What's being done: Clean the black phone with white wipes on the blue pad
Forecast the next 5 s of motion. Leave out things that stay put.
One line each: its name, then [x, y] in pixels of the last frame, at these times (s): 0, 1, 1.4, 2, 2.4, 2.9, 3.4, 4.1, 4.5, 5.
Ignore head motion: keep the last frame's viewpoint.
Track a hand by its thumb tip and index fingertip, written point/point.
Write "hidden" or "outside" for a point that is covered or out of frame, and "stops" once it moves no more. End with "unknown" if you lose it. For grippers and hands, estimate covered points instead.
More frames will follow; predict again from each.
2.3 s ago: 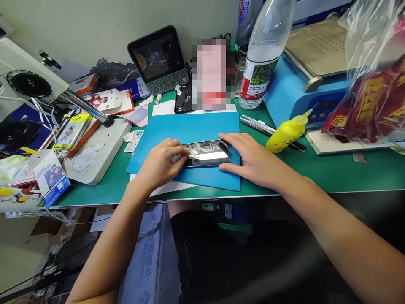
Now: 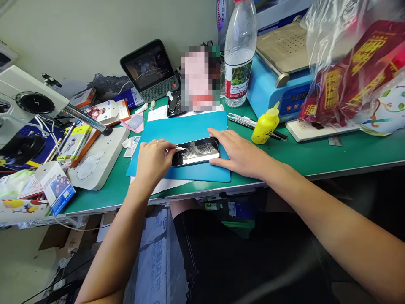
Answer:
white wipe: [178, 149] [182, 150] [189, 150] [195, 149] [214, 140] [213, 139] [206, 139] [211, 141] [188, 157] [206, 148]
left hand: [173, 148]/[176, 150] [188, 168]/[186, 149] [204, 175]/[199, 152] [207, 167]/[204, 150] [217, 150]/[217, 137] [210, 147]/[214, 138] [205, 147]/[210, 140] [214, 148]/[221, 150] [187, 169]/[193, 157] [225, 169]/[215, 148]

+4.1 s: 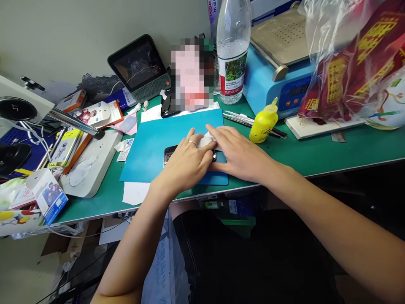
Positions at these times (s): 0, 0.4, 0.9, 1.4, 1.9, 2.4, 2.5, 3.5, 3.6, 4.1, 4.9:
white wipe: [206, 142] [184, 160] [201, 150] [170, 155] [170, 153] [176, 150] [181, 152] [205, 146] [198, 150] [198, 152] [210, 146]
left hand: [210, 150]/[218, 151] [182, 173]/[189, 159] [222, 172]/[212, 150] [180, 162]/[173, 150] [174, 159]/[172, 149] [177, 158]/[177, 148] [182, 158]/[181, 146] [201, 157]/[204, 141] [197, 161]/[201, 145] [197, 163]/[202, 145] [211, 159]/[210, 142]
right hand: [204, 166]/[204, 127] [204, 169]/[205, 127] [207, 156]/[202, 127] [206, 159]/[202, 130] [204, 161]/[201, 129] [203, 165]/[206, 128] [203, 165]/[206, 129] [205, 163]/[207, 127] [204, 165]/[207, 127] [204, 165]/[205, 128] [211, 158]/[205, 128]

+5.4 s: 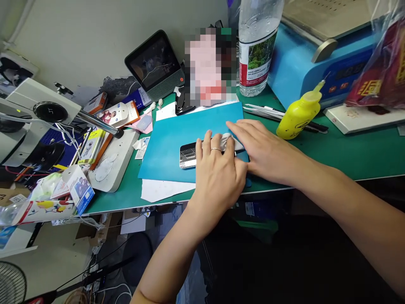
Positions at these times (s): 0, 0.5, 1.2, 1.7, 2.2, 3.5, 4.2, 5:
black phone: [206, 153] [206, 153] [206, 153] [206, 153] [206, 153] [206, 153] [206, 153] [205, 139]
white wipe: [232, 144] [195, 163] [188, 169] [212, 160] [177, 168] [224, 136] [167, 132] [169, 146]
left hand: [232, 157]/[229, 139] [191, 180]/[196, 157] [186, 183]/[191, 164] [210, 176]/[220, 159] [169, 176]/[181, 162] [228, 147]/[230, 131] [164, 122]/[167, 134] [183, 156]/[182, 128]
right hand: [231, 156]/[222, 124] [221, 170]/[221, 125] [221, 170]/[224, 124] [220, 167]/[222, 121] [220, 167]/[223, 123] [224, 160]/[220, 124] [215, 162]/[204, 136] [192, 150]/[179, 126]

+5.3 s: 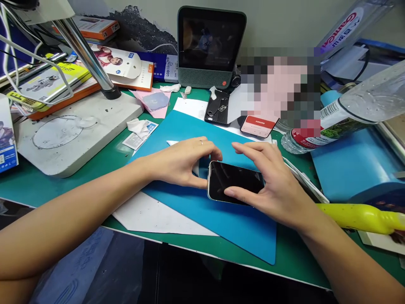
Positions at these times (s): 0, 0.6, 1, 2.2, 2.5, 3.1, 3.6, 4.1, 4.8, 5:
black phone: [237, 183] [237, 179] [240, 181] [239, 195] [239, 196] [240, 195] [241, 194] [240, 186] [236, 187] [236, 187]
white wipe: [180, 148] [180, 148] [180, 148] [180, 148] [180, 148] [180, 148] [180, 148] [180, 148] [247, 149] [247, 150]
clear glass screen protector: hidden hidden [241, 180] [237, 194] [238, 195] [239, 194] [246, 195] [265, 188] [349, 168] [311, 161]
left hand: [216, 187]/[219, 164] [218, 205]/[229, 160] [225, 209]/[240, 161] [228, 226]/[237, 181] [228, 226]/[237, 179] [228, 222]/[237, 179] [227, 220]/[236, 179] [218, 207]/[221, 170] [243, 150]/[231, 144] [245, 145]/[237, 143]
right hand: [224, 189]/[230, 145] [217, 205]/[225, 154] [212, 224]/[226, 154] [205, 242]/[226, 169] [206, 242]/[229, 173] [208, 239]/[229, 170] [211, 238]/[235, 174] [234, 214]/[292, 150] [321, 192]/outside [302, 173]/outside

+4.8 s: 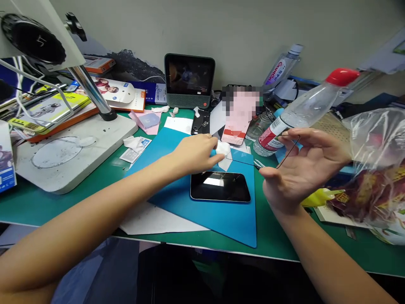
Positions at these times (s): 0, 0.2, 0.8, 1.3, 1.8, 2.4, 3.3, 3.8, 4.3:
white wipe: [223, 155] [225, 156] [188, 134] [199, 154] [199, 170] [204, 164] [211, 205] [207, 191] [201, 187]
clear glass screen protector: [261, 155] [250, 156] [220, 153] [214, 158] stops
left hand: [221, 156]/[212, 152] [223, 152]/[217, 151] [191, 124]/[183, 131] [206, 146]/[204, 148] [210, 163]/[211, 165] [203, 157]/[203, 160] [216, 190]/[227, 177] [202, 177]/[216, 158] [192, 154]/[206, 141]
right hand: [256, 173]/[305, 134] [251, 165]/[297, 131] [230, 158]/[248, 135] [224, 162]/[229, 140] [212, 165]/[206, 154] [216, 157]/[215, 157] [225, 210]/[216, 203] [221, 217]/[214, 204] [170, 225]/[192, 173]

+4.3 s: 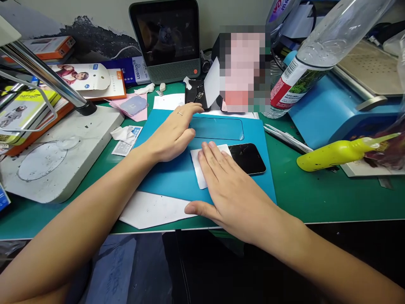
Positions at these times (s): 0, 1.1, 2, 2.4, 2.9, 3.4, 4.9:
white wipe: [209, 165] [205, 163] [242, 160] [256, 162] [245, 168] [206, 164] [234, 159]
left hand: [192, 131]/[205, 112] [195, 127]/[205, 113] [198, 126]/[205, 114] [200, 127]/[205, 114] [203, 128]/[208, 114] [203, 129]/[206, 115] [203, 125]/[208, 115]
right hand: [181, 212]/[196, 153] [171, 203]/[191, 149] [224, 197]/[229, 148] [243, 194]/[247, 148] [225, 232]/[233, 155] [164, 232]/[189, 155] [206, 211]/[217, 148]

